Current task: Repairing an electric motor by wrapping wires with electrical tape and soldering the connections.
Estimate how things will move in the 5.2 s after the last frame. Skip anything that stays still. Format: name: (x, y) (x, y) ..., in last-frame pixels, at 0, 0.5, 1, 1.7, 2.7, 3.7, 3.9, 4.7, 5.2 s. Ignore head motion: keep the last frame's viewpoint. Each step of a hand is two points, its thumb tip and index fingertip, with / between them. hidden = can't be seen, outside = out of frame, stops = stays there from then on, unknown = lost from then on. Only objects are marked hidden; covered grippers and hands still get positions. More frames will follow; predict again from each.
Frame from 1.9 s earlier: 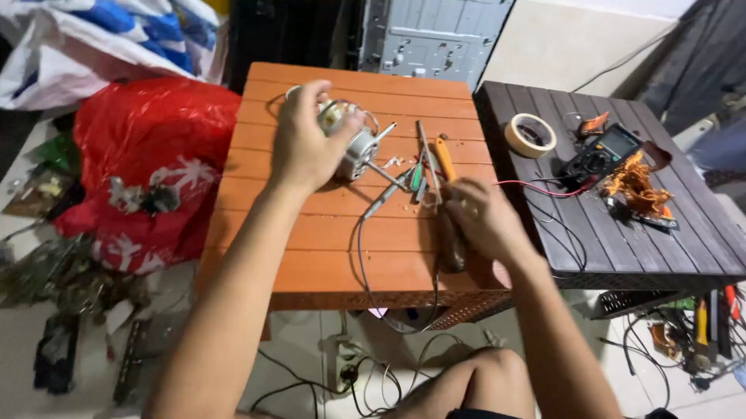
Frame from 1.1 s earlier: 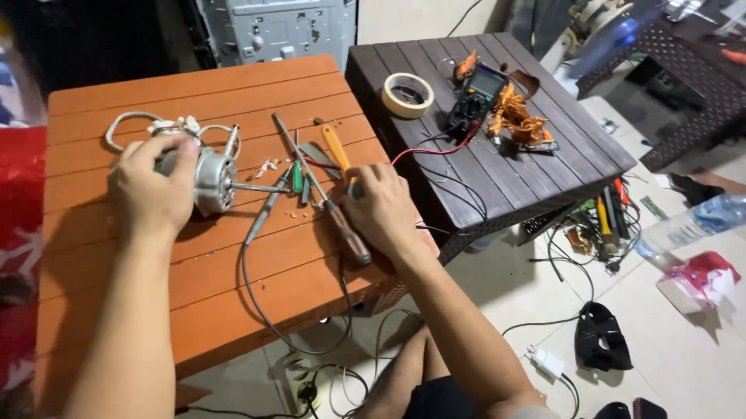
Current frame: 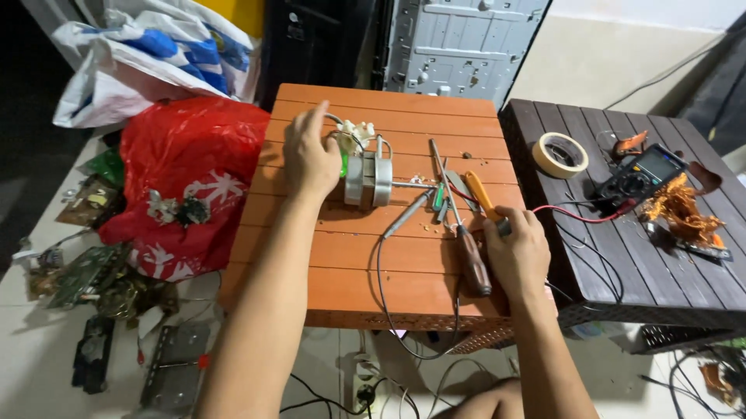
roll of beige masking tape: (561, 155) (561, 155) (561, 155) (556, 154) (429, 142) (389, 127) (388, 124) (390, 129) (395, 136)
left hand: (331, 141)/(327, 103) (341, 134)/(341, 140) (347, 137)/(352, 151) (347, 146)/(349, 145) (411, 164)/(397, 142) (408, 164)/(405, 143) (405, 161)/(403, 141) (409, 164)/(407, 144) (410, 169)/(410, 149)
right hand: (483, 226)/(498, 213) (484, 227)/(498, 211) (485, 227)/(498, 211) (553, 151)/(556, 138) (443, 128)/(432, 133) (405, 141)/(418, 123) (411, 145)/(418, 139) (417, 144)/(427, 123) (433, 135)/(430, 137)

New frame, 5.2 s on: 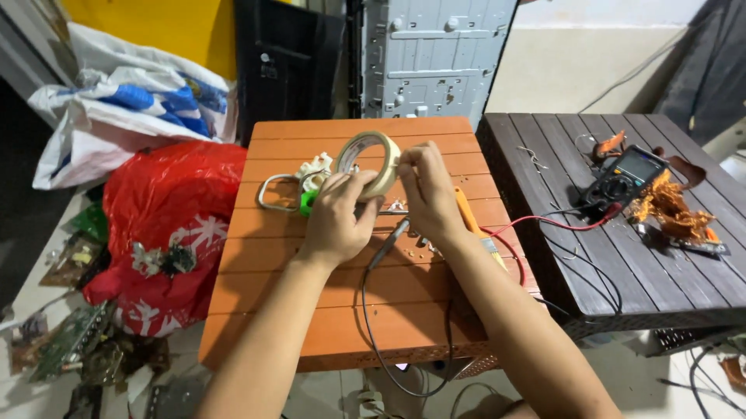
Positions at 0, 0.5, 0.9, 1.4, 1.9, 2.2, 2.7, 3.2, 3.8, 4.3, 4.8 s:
roll of beige masking tape: (367, 165) (365, 167) (360, 163) (371, 144) (360, 150) (359, 156) (366, 160) (365, 152) (381, 189) (544, 165) (545, 165)
left hand: (384, 197)/(381, 178) (389, 196)/(383, 175) (390, 184)/(376, 172) (389, 174)/(394, 156) (383, 175)/(375, 168) (382, 172)/(376, 169) (388, 168)/(382, 176) (354, 149)/(365, 156) (405, 180)/(387, 166) (311, 381)/(325, 378) (309, 353)/(345, 330)
right hand: (402, 162)/(399, 165) (389, 173)/(404, 176) (390, 173)/(405, 182) (399, 165)/(408, 159) (396, 170)/(399, 154) (398, 170)/(397, 165) (395, 167)/(396, 170) (409, 169)/(407, 174) (413, 180)/(419, 142) (538, 172)/(541, 154) (508, 315)/(531, 275)

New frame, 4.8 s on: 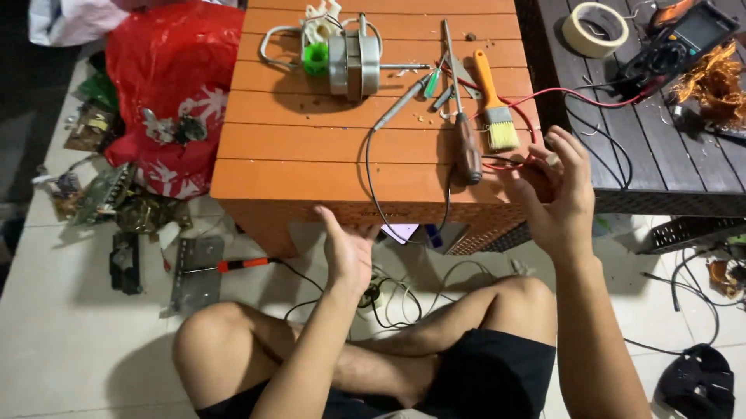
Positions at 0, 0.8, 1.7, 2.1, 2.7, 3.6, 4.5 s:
silver electric motor with wires: (352, 65) (352, 65) (352, 65) (359, 80) (364, 82) (355, 64) (355, 63)
small strip of masking tape: hidden hidden (418, 7) (356, 10) (372, 3) outside outside
left hand: (315, 211)/(351, 197) (325, 265)/(320, 263) (350, 27)/(353, 43) (343, 38)/(348, 46) (346, 45)/(348, 40) (357, 32)/(362, 17) (347, 22)/(349, 33)
right hand: (518, 180)/(552, 135) (535, 103)/(514, 100) (407, 17)/outside (361, 38)/outside (363, 30)/outside outside (359, 7)/outside

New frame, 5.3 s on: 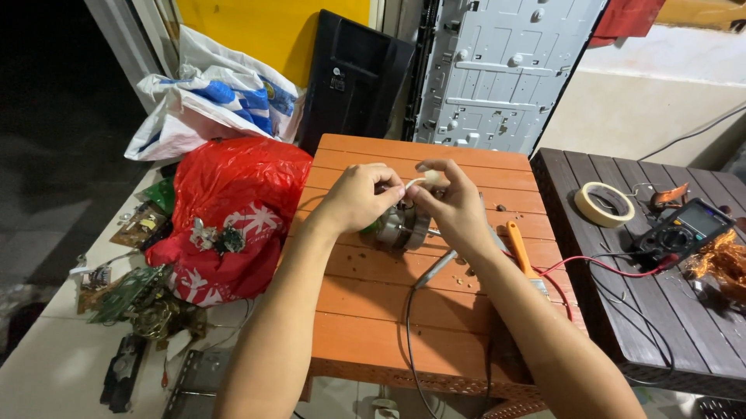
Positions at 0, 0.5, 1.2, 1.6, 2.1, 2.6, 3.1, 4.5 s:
small strip of masking tape: (434, 177) (433, 179) (418, 180) (414, 182) (418, 188) (422, 194) (422, 193) (412, 178)
left hand: (400, 193)/(399, 200) (396, 193)/(399, 198) (395, 188)/(400, 199) (397, 184)/(401, 201) (403, 177)/(379, 205) (404, 186)/(393, 207) (401, 202)/(403, 204) (393, 193)/(399, 202)
right hand: (407, 190)/(415, 168) (425, 180)/(420, 161) (419, 188)/(414, 165) (421, 188)/(419, 181) (422, 189)/(408, 184) (422, 194)/(423, 162) (427, 189)/(430, 151) (402, 196)/(404, 188)

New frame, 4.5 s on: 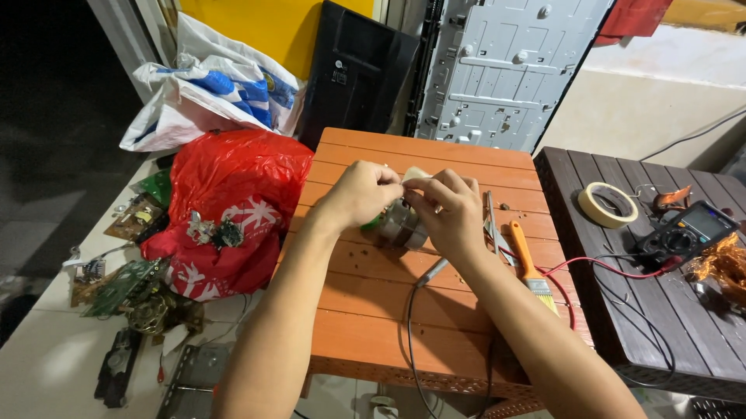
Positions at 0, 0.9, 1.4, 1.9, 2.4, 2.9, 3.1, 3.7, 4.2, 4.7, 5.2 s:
small strip of masking tape: (415, 176) (410, 185) (408, 191) (405, 194) (411, 192) (414, 180) (413, 180) (405, 186) (399, 183) (403, 192) (405, 196)
left hand: (395, 190)/(401, 200) (409, 196)/(410, 190) (395, 193)/(397, 205) (396, 195)/(413, 198) (397, 200)/(414, 195) (407, 200)/(405, 202) (404, 188)/(399, 208) (400, 183)/(387, 210) (398, 199)/(392, 182) (401, 192)/(395, 210) (406, 183)/(398, 204)
right hand: (405, 193)/(407, 185) (411, 190)/(411, 186) (412, 195)/(410, 188) (411, 197)/(407, 190) (420, 196)/(419, 190) (412, 184)/(420, 192) (413, 182)/(422, 191) (405, 199)/(410, 190) (408, 195)/(407, 188) (411, 193)/(409, 191) (414, 201)/(409, 191)

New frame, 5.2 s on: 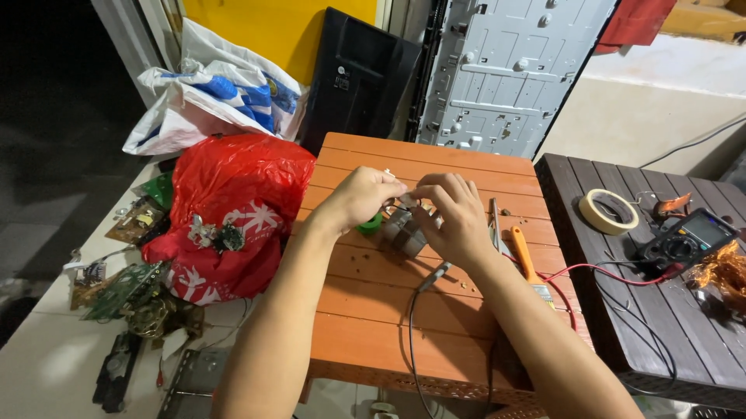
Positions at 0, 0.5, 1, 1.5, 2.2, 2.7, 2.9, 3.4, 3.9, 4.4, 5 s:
left hand: (409, 186)/(401, 207) (407, 194)/(406, 211) (413, 209)/(415, 210) (404, 191)/(388, 216) (406, 201)/(408, 199) (407, 191)/(407, 210) (407, 192)/(405, 213) (408, 194)/(408, 198) (418, 196)/(410, 199) (413, 203)/(409, 210) (415, 186)/(403, 216)
right hand: (417, 204)/(412, 194) (417, 195)/(418, 194) (423, 188)/(426, 198) (414, 199)/(412, 195) (414, 197)/(417, 196) (417, 202)/(415, 191) (416, 197)/(419, 194) (421, 196)/(424, 189) (433, 193)/(449, 204) (439, 188)/(444, 191) (404, 223)/(414, 208)

